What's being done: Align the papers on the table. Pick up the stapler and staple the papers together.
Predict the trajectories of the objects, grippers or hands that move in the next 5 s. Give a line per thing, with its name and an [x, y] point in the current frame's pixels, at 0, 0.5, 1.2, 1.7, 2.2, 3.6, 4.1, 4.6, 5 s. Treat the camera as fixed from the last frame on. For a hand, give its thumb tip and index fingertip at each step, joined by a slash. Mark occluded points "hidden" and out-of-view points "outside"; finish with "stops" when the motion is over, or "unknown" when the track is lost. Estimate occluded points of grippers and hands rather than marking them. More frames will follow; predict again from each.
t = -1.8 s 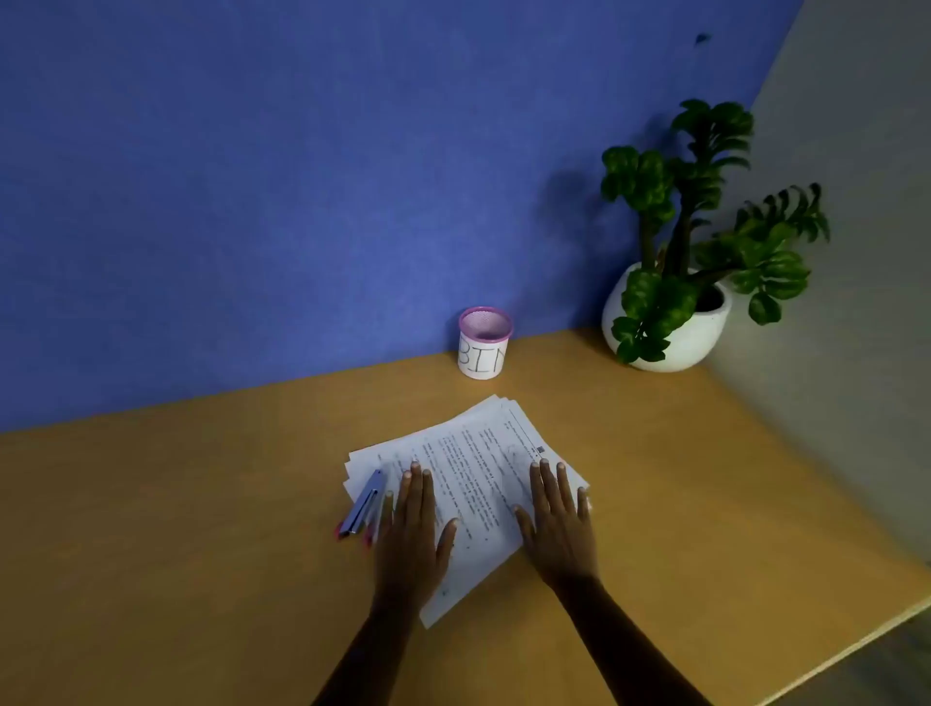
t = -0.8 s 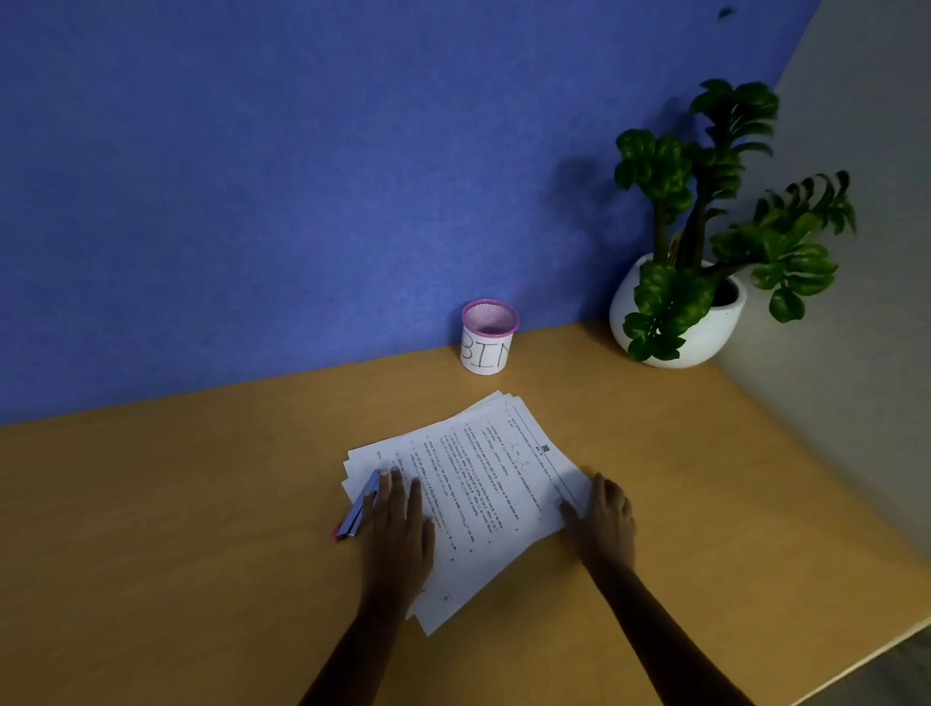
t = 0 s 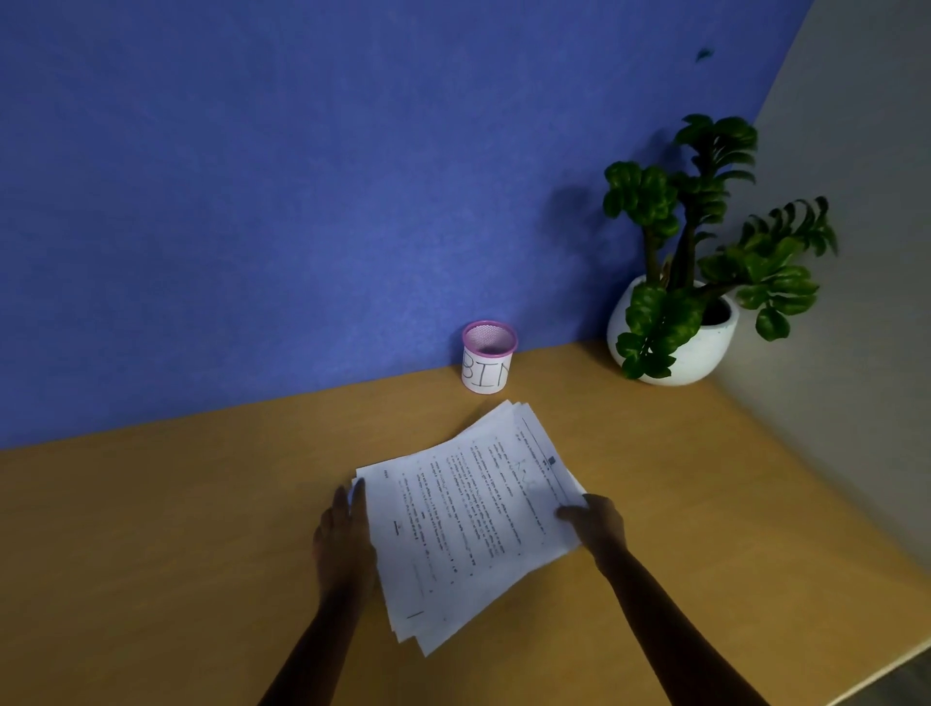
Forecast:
stack of printed white papers: [465, 512] [497, 494] [493, 492] [506, 519] [522, 476] [405, 410] [384, 444] [387, 447] [397, 443]
blue and pink stapler: [356, 519] [356, 519] [356, 519] [356, 519] [356, 519] hidden hidden [391, 560] [478, 535]
left hand: [367, 528]/[354, 484] [410, 455]/[388, 418] [441, 415]/[443, 398] [494, 395]/[499, 395] [497, 379]/[487, 342] [363, 342]/[371, 351] [354, 351]/[363, 351] [359, 355]/[368, 350] [376, 352]/[383, 361]
right hand: [557, 515]/[566, 508] [575, 456]/[574, 439] [607, 386]/[618, 358] [476, 381]/[471, 372] [534, 353]/[534, 370] [345, 565]/[342, 531] unknown

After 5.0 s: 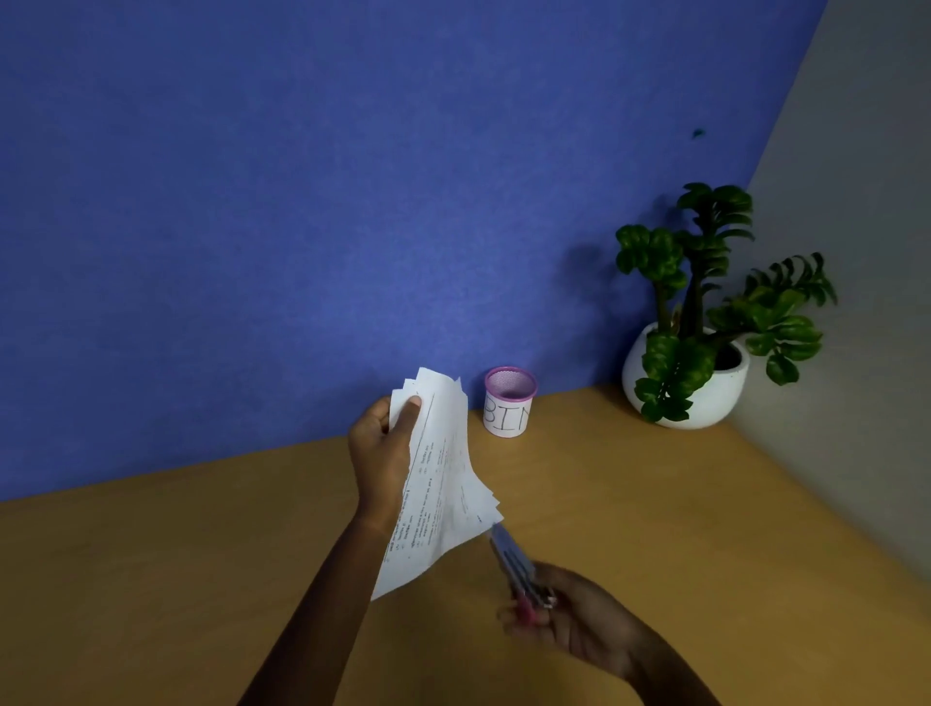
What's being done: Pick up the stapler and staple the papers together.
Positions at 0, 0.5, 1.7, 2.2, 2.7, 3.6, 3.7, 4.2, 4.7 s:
stack of printed white papers: [436, 483] [480, 484] [492, 492] [511, 504] [506, 506] [506, 509] [506, 508] [507, 514] [514, 511]
blue and pink stapler: [518, 571] [537, 472] [533, 472] [553, 467] [539, 468] [544, 473] [544, 474] [547, 462] [559, 465]
left hand: [416, 397]/[423, 405] [481, 411]/[488, 428] [492, 424]/[501, 437] [496, 417]/[499, 448] [503, 421]/[522, 437] [506, 425]/[517, 451] [503, 426]/[514, 454] [502, 428]/[503, 459] [507, 424]/[513, 453]
right hand: [521, 578]/[503, 589] [524, 456]/[502, 465] [516, 444]/[504, 448] [534, 440]/[521, 444] [519, 435]/[513, 421] [516, 434]/[519, 420] [518, 438]/[521, 419] [516, 444]/[523, 410] [530, 439]/[531, 420]

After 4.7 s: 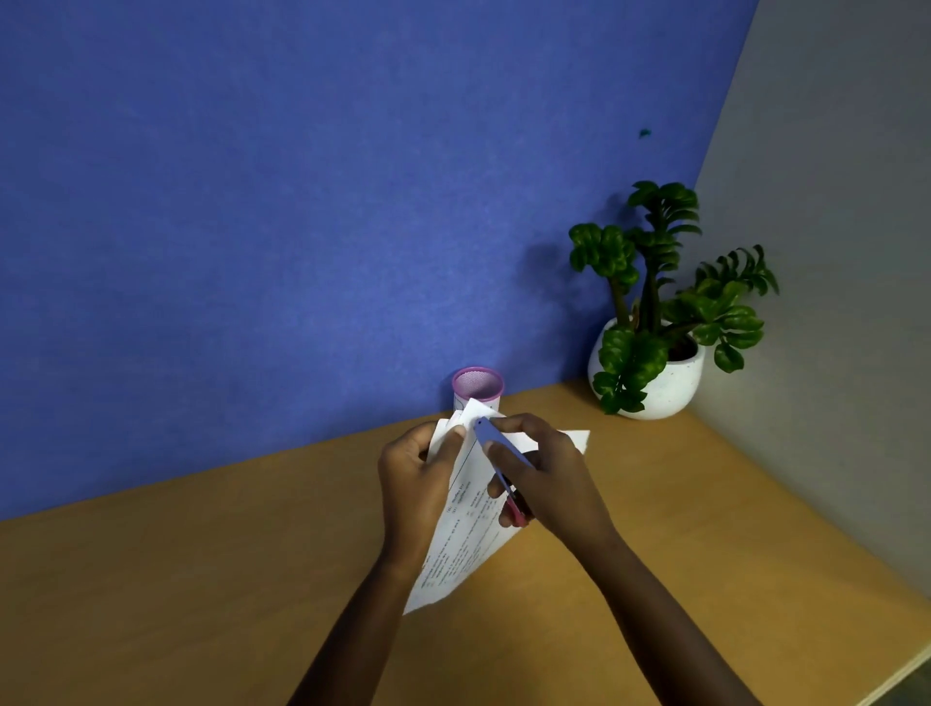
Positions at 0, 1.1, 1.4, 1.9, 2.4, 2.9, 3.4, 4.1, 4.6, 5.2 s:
blue and pink stapler: [505, 461] [501, 472] [504, 458] [513, 460] [510, 453] [509, 454] [506, 446] [541, 419] [513, 449] [515, 439]
right hand: [484, 438]/[486, 419] [478, 442]/[484, 430] [480, 437]/[488, 409] [491, 439]/[497, 421] [482, 441]/[488, 420] [483, 443]/[489, 420] [478, 436]/[487, 409] [512, 409]/[521, 385] [489, 441]/[490, 419] [490, 430]/[491, 413]

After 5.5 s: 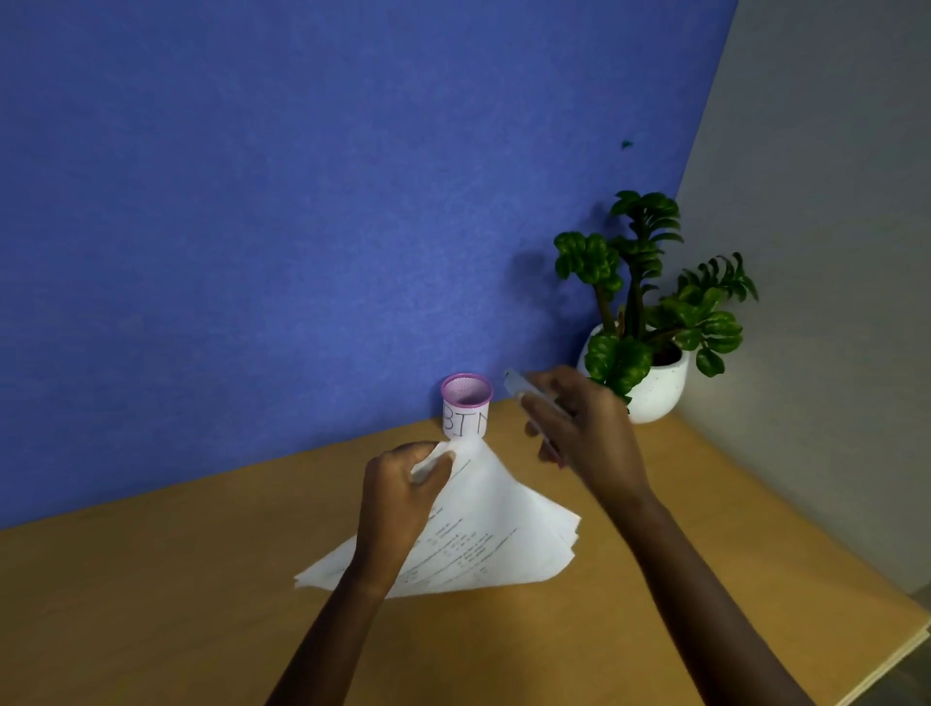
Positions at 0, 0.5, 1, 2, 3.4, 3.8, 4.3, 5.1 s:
stack of printed white papers: [465, 531] [477, 516] [469, 496] [464, 491] [470, 509] [455, 519] [440, 537] [464, 496]
blue and pink stapler: [535, 402] [498, 473] [492, 435] [493, 451] [513, 423] [511, 423] [580, 374] [486, 463]
left hand: [451, 452]/[455, 463] [442, 429]/[450, 434] [432, 397]/[451, 405] [449, 419]/[461, 410] [471, 413]/[461, 424] [463, 410]/[456, 405] [434, 434]/[431, 426] [445, 427]/[445, 427]
right hand: [519, 392]/[516, 381] [481, 452]/[480, 449] [450, 449]/[474, 410] [465, 450]/[464, 418] [492, 427]/[482, 395] [491, 428]/[480, 395] [558, 377]/[555, 346] [461, 481]/[474, 420]

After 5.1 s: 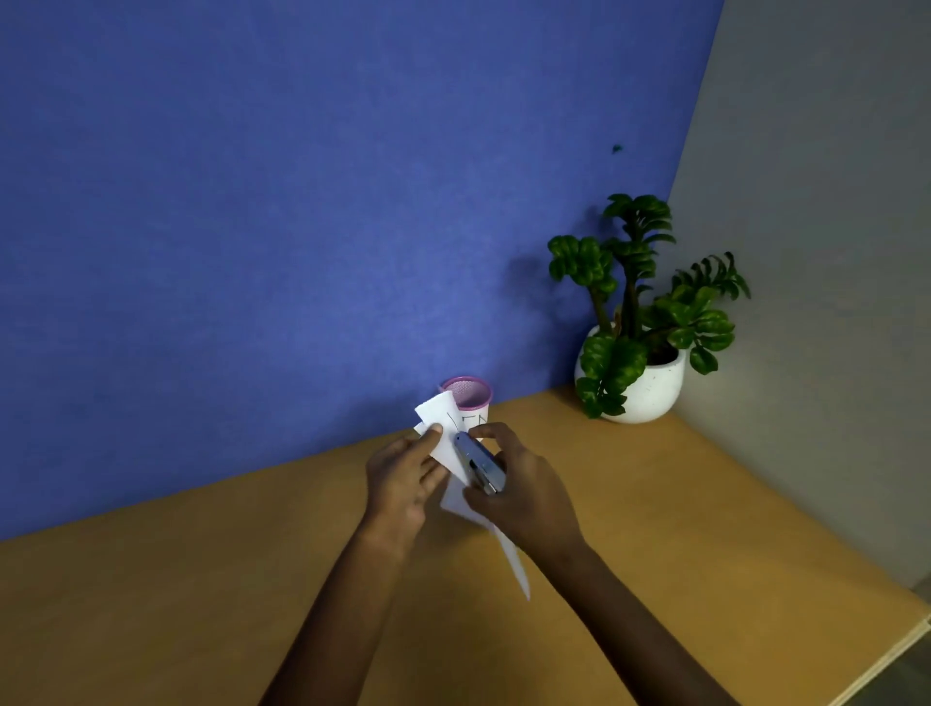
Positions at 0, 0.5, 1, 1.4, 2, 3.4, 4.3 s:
blue and pink stapler: [483, 463] [491, 452] [497, 449] [496, 442] [494, 446] [487, 441] [484, 419]
left hand: [442, 428]/[442, 428] [453, 420]/[456, 412] [455, 426]/[468, 423] [457, 426]/[469, 427] [456, 421]/[469, 418] [448, 423]/[461, 422] [445, 412]/[455, 410]
right hand: [458, 480]/[471, 421] [470, 435]/[468, 414] [475, 432]/[470, 414] [471, 429]/[471, 413] [476, 434]/[473, 418] [460, 429]/[465, 412] [454, 411]/[465, 407]

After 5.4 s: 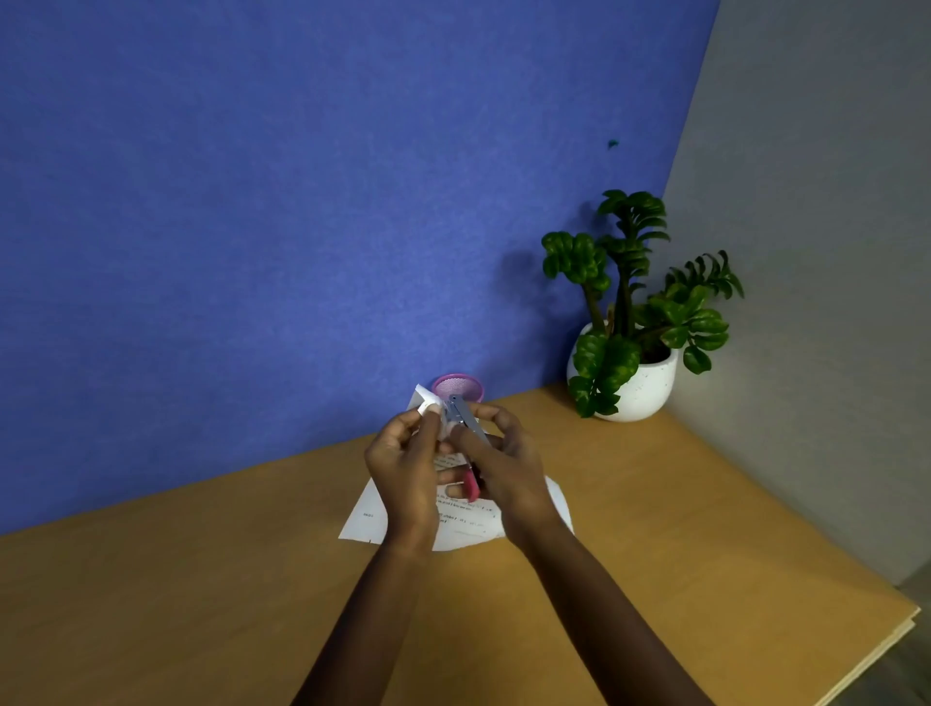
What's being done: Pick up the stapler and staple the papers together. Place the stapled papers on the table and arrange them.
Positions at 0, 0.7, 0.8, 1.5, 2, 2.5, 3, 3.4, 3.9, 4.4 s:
stack of printed white papers: [457, 507] [452, 497] [454, 497] [456, 497] [461, 494] [481, 485] [481, 479] [468, 494] [454, 495] [453, 511]
blue and pink stapler: [468, 437] [555, 508] [551, 507] [533, 495] [554, 534] stops
left hand: [432, 408]/[443, 412] [388, 419]/[392, 419] [390, 418]/[395, 420] [397, 418]/[400, 415] [414, 411]/[422, 409] [420, 380]/[455, 387] [462, 381]/[461, 378] [450, 378]/[457, 392] [454, 378]/[465, 390] [463, 383]/[478, 390]
right hand: [446, 420]/[460, 406] [556, 512]/[558, 503] [551, 515]/[558, 502] [524, 529]/[543, 498] [551, 442]/[541, 435] [438, 406]/[423, 391] [471, 374]/[461, 378] [476, 368]/[471, 362] [461, 381]/[465, 380] [458, 376]/[471, 370]

